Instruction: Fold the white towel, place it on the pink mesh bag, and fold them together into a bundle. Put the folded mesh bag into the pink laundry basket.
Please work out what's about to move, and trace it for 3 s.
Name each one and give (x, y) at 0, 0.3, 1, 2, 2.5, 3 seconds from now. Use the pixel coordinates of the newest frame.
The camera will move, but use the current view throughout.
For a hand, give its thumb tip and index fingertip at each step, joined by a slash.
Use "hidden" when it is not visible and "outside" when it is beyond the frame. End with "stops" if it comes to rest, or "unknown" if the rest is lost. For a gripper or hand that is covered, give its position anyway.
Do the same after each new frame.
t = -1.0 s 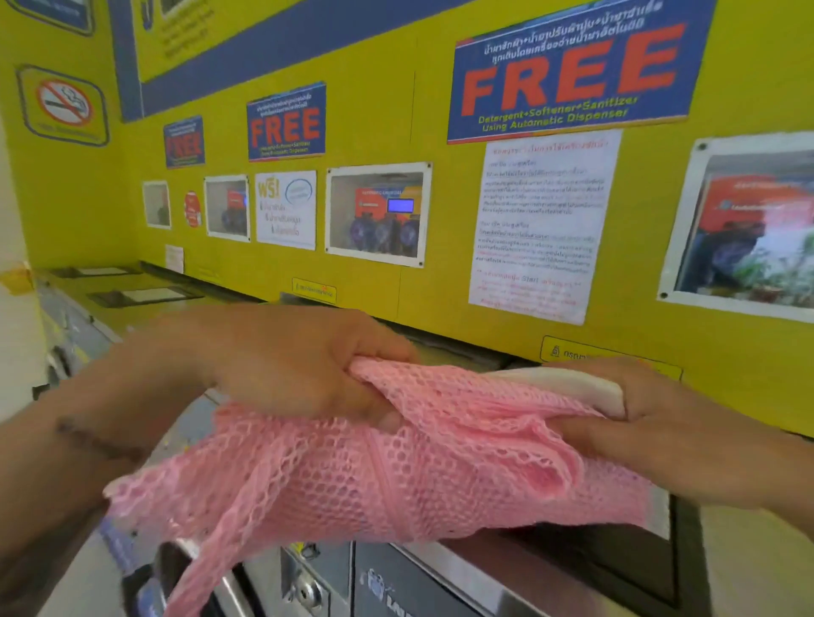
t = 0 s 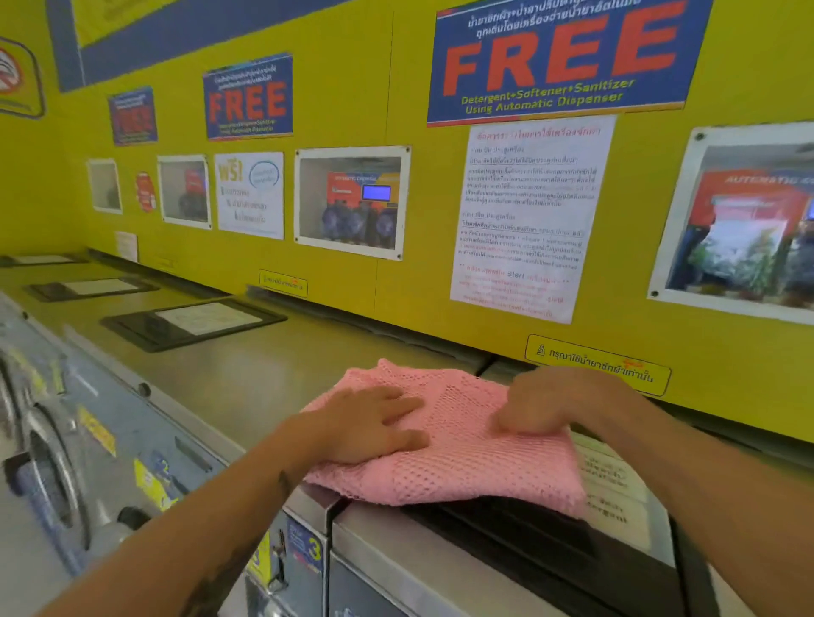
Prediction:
pink mesh bag bundled with white towel: (445, 439) (426, 451) (418, 530) outside hidden outside
left hand: (429, 437)/(422, 399) (391, 372)/(394, 335) (340, 469)/(307, 427) outside unknown
right hand: (487, 416)/(514, 418) (464, 413)/(457, 380) (444, 439)/(441, 391) outside outside outside

